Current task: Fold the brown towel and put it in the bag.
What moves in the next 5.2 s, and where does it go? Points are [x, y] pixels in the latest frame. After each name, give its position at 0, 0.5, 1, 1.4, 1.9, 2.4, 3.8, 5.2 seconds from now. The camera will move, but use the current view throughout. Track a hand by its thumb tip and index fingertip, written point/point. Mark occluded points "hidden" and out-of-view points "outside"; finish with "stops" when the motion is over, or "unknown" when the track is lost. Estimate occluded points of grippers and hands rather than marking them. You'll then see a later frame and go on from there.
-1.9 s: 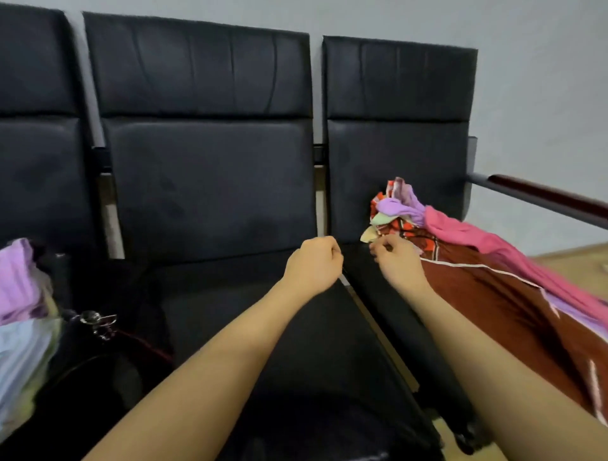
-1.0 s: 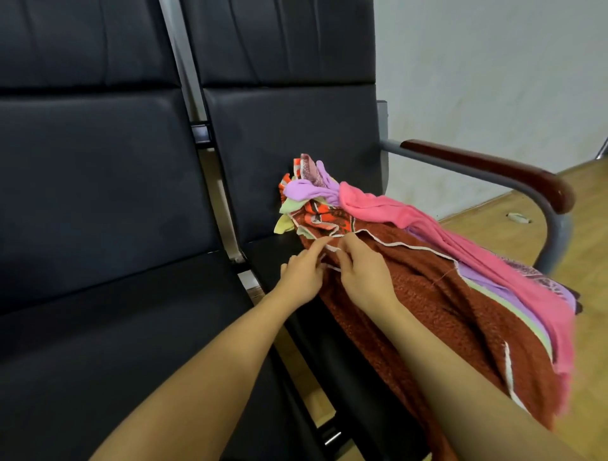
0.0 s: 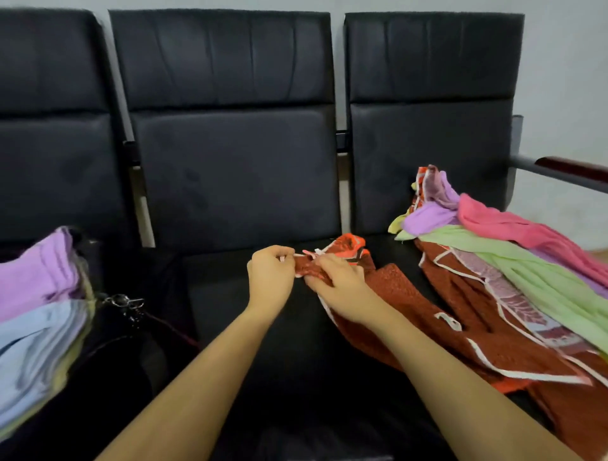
brown towel with orange trim: [418, 318] [346, 346] [341, 344] [339, 347] [326, 338] [290, 342] [214, 245] [218, 219]
left hand: [285, 253]/[294, 250] [246, 304]/[247, 291] [252, 306]/[260, 297] [280, 287]/[280, 277] [276, 255]/[273, 272] [212, 260]/[216, 255] [106, 89]/[122, 71] [95, 98]/[97, 67]
right hand: [307, 272]/[305, 269] [310, 316]/[316, 288] [360, 297]/[371, 277] [317, 262]/[319, 271] [299, 282]/[303, 263] [308, 234]/[331, 261] [401, 76]/[386, 101] [409, 85]/[416, 53]

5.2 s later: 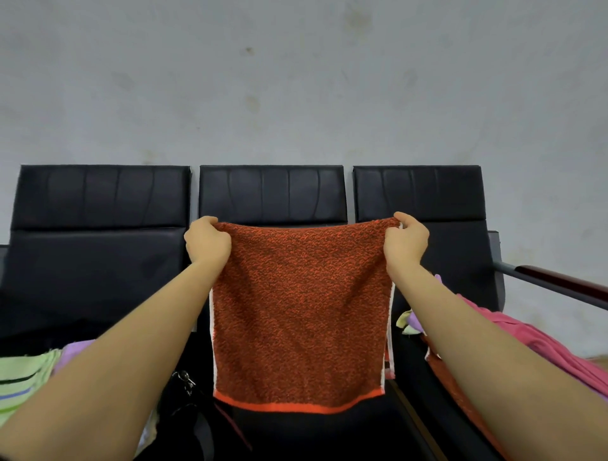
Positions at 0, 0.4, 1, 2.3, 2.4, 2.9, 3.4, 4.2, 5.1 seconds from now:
brown towel with orange trim: [301, 316] [303, 321] [301, 319] [308, 319] [311, 344] [321, 411] [316, 395] [321, 403] [327, 406]
left hand: [212, 236]/[213, 218] [208, 246]/[209, 229] [202, 246]/[200, 242] [232, 310]/[239, 306] [228, 329]/[235, 327] [248, 373]/[246, 377] [246, 366]/[249, 360] [253, 398]/[254, 377] [319, 355]/[317, 341]
right hand: [395, 232]/[398, 213] [392, 226]/[385, 224] [390, 224]/[391, 226] [391, 291]/[388, 290] [393, 305]/[389, 305] [382, 354]/[383, 357] [378, 348]/[382, 348] [329, 396]/[325, 373] [349, 380]/[352, 384]

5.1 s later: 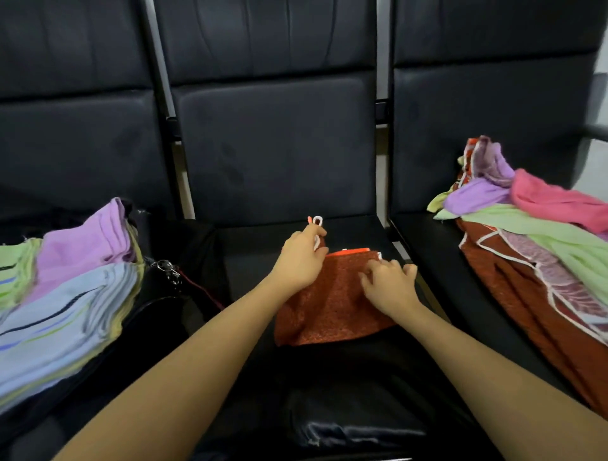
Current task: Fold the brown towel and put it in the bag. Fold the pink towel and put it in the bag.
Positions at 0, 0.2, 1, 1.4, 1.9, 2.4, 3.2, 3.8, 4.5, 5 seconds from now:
brown towel with orange trim: [333, 299] [344, 295] [348, 295] [338, 298] [277, 255] [114, 231] [87, 257] [77, 249] stops
pink towel: [565, 203] [565, 203] [565, 203] [565, 203] [565, 203] [565, 203] [565, 203] [565, 203] [565, 203] outside
left hand: [325, 245]/[324, 229] [363, 264]/[367, 247] [331, 294]/[319, 265] [316, 289]/[307, 267] [250, 244]/[244, 220] [74, 224]/[74, 202] [69, 255]/[65, 237] [86, 227]/[100, 220] [433, 234]/[439, 236] [537, 224]/[540, 218]
right hand: [362, 270]/[366, 274] [386, 258]/[382, 283] [381, 271]/[388, 267] [357, 277]/[377, 273] [295, 230]/[313, 225] [124, 198]/[150, 192] [87, 241]/[96, 215] [147, 223]/[159, 203] [491, 239]/[481, 247] [597, 222]/outside

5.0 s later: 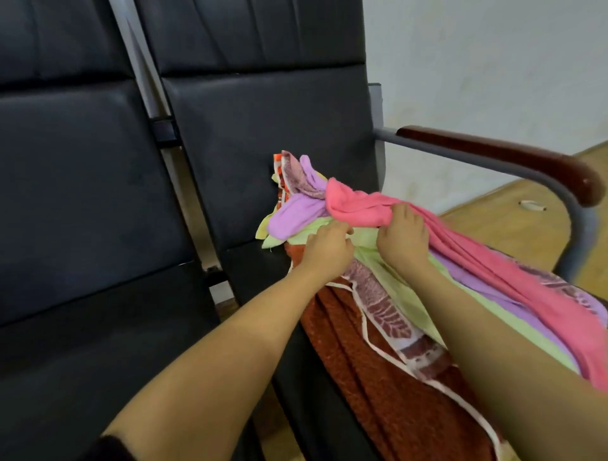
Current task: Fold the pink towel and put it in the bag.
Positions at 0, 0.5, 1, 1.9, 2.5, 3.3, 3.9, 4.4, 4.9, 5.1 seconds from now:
pink towel: [494, 266] [493, 261] [502, 279] outside outside outside outside outside outside outside
left hand: [344, 240]/[348, 232] [366, 241]/[377, 205] [335, 224]/[344, 211] outside [127, 450]/[122, 447] outside outside [8, 402]/outside outside/[3, 338] outside
right hand: [391, 226]/[396, 208] [398, 225]/[395, 227] [361, 240]/[368, 231] [48, 362]/[102, 324] [153, 382]/[168, 347] [94, 359]/[116, 367] [67, 342]/[59, 283] [47, 364]/[11, 372] [45, 397]/[20, 354] [25, 365]/[17, 343]

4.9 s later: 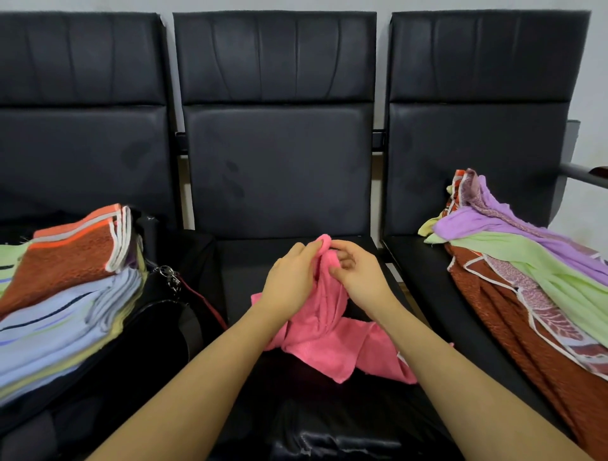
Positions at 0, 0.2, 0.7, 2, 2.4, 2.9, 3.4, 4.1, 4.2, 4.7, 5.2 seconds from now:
pink towel: [326, 328] [319, 323] [284, 254] [306, 275] [305, 279] [315, 238] [311, 214] [306, 229] [305, 228] [295, 223] [284, 226]
left hand: [315, 255]/[327, 232] [283, 237]/[293, 220] [249, 138]/[251, 113] [307, 158]/[305, 137] [263, 122]/[252, 150] [188, 79]/[200, 109] [193, 98]/[184, 57] [165, 121]/[178, 82] [162, 119]/[168, 76] [150, 106]/[164, 102] [122, 96]/[131, 96]
right hand: [332, 270]/[326, 244] [337, 248]/[332, 237] [360, 145]/[348, 142] [318, 135]/[326, 157] [371, 150]/[358, 138] [453, 94]/[435, 98] [480, 89]/[484, 50] [460, 96]/[469, 65] [461, 96]/[467, 67] [459, 96]/[452, 68] [458, 84]/[444, 78]

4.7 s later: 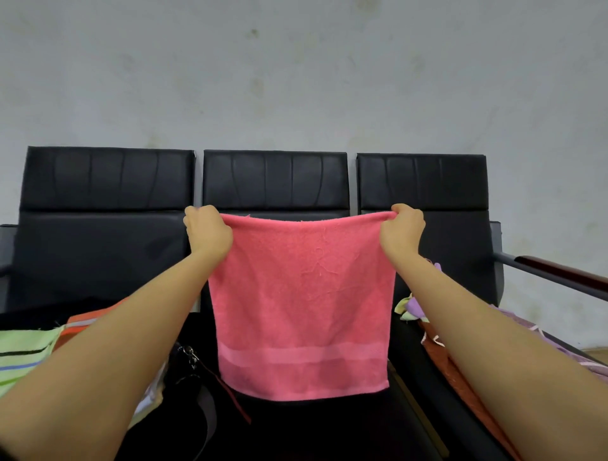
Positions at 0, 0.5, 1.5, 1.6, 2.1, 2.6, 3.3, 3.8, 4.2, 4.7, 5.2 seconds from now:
pink towel: [302, 306] [295, 308] [296, 311] [297, 292] [299, 301] [309, 371] [310, 370] [308, 369] [309, 383] [322, 391] [332, 397]
left hand: [208, 229]/[218, 227] [192, 224]/[196, 222] [233, 249]/[238, 235] [234, 241]/[239, 225] [220, 295]/[230, 292] [239, 338]/[237, 344] [252, 329]/[242, 328] [246, 357]/[242, 343] [251, 360]/[256, 346] [312, 343]/[319, 326] [314, 368]/[321, 359]
right hand: [401, 225]/[395, 207] [399, 219]/[391, 214] [366, 246]/[355, 238] [366, 237]/[355, 229] [373, 280]/[362, 279] [367, 332]/[364, 336] [361, 326]/[362, 323] [312, 353]/[311, 336] [300, 379]/[301, 355] [346, 366]/[345, 364] [353, 352]/[351, 349]

